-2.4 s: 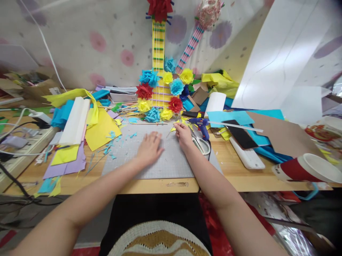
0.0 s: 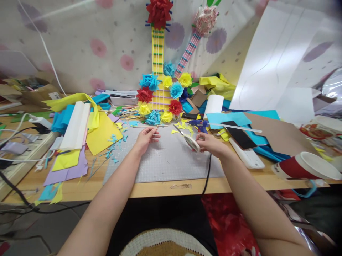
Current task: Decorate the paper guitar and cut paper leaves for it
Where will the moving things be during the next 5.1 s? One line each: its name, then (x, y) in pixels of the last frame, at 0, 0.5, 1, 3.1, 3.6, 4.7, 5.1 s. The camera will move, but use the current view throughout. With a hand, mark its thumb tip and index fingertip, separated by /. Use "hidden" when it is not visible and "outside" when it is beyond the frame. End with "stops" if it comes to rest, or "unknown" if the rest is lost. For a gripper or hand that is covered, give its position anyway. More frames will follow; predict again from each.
white-handled scissors: (188, 139) (170, 134) (168, 142) (166, 143) (184, 139) (189, 142) (189, 142)
thin wooden stick: (157, 129) (156, 130) (160, 136) (160, 140) (146, 130) stops
left hand: (158, 129)/(157, 130) (155, 130)/(154, 131) (163, 136)/(160, 137) (157, 143)/(158, 143) (147, 129)/(147, 130) stops
right hand: (192, 144)/(197, 140) (168, 146)/(173, 130) (167, 151)/(169, 135) (167, 152)/(169, 150) (186, 143)/(189, 141) unknown

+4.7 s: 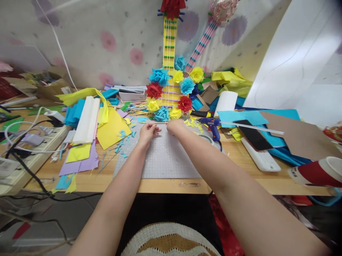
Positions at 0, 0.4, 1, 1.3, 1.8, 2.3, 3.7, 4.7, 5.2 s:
thin wooden stick: (157, 127) (156, 128) (161, 129) (163, 128) (164, 129) (164, 128) (162, 130) (166, 130) (166, 130)
left hand: (157, 124)/(155, 126) (155, 124)/(154, 126) (163, 126)/(162, 126) (164, 127)/(163, 126) (163, 130)/(163, 129) (165, 130)/(163, 130) (163, 127)/(161, 127) (165, 132)/(166, 132) (168, 133)/(167, 132)

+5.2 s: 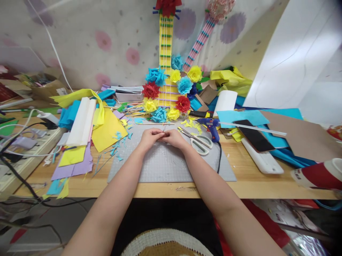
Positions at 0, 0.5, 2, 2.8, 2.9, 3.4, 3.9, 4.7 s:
white-handled scissors: (198, 141) (198, 141) (190, 134) (176, 141) (175, 141) (175, 140) (176, 135) (175, 135)
right hand: (159, 140)/(160, 140) (160, 141)/(162, 142) (191, 139)/(193, 136) (173, 146)/(177, 136) (172, 146)/(177, 136) (170, 145)/(176, 140) (167, 135)/(174, 144) (169, 141)/(175, 144)

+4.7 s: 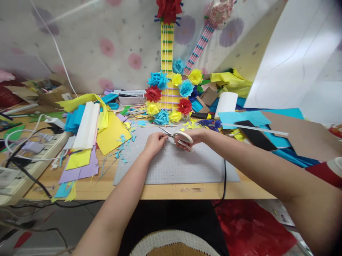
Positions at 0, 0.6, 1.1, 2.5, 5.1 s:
white-handled scissors: (178, 137) (178, 138) (177, 140) (190, 140) (197, 141)
left hand: (167, 138)/(168, 139) (167, 139)/(169, 139) (166, 139)/(168, 140) (171, 134)/(170, 135) (244, 101)/(238, 105)
right hand: (173, 143)/(178, 146) (180, 147)/(182, 145) (179, 149)/(180, 147) (188, 144)/(191, 141) unknown

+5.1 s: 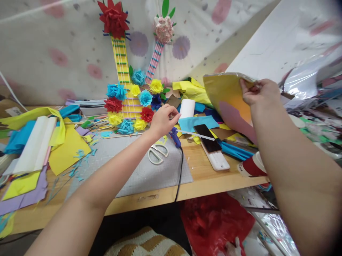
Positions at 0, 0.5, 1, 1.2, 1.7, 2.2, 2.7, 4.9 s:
plastic pack of colored paper: hidden (190, 79) (113, 93) (98, 111) (79, 154) (93, 167) (88, 172) (25, 135)
left hand: (181, 115)/(177, 118) (183, 73)/(188, 81) (118, 83)/(124, 80) (78, 108)/(82, 100) (38, 163)/(46, 151) (53, 178)/(63, 168) (46, 186)/(54, 174) outside

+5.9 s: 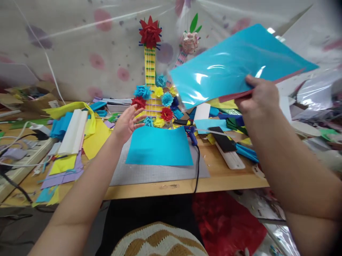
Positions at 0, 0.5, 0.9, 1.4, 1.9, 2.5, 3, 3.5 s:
plastic pack of colored paper: (240, 68) (239, 96) (239, 114) (238, 132) stops
blue paper sheet: (159, 146) (159, 146) (159, 146) (161, 147) (157, 147) (102, 100) (111, 137) (114, 144)
left hand: (136, 106)/(139, 105) (155, 120)/(153, 118) (160, 127)/(158, 124) (140, 139)/(136, 133) (135, 139)/(135, 135) (80, 93)/(69, 79) (112, 155)/(115, 149) (126, 159)/(128, 150)

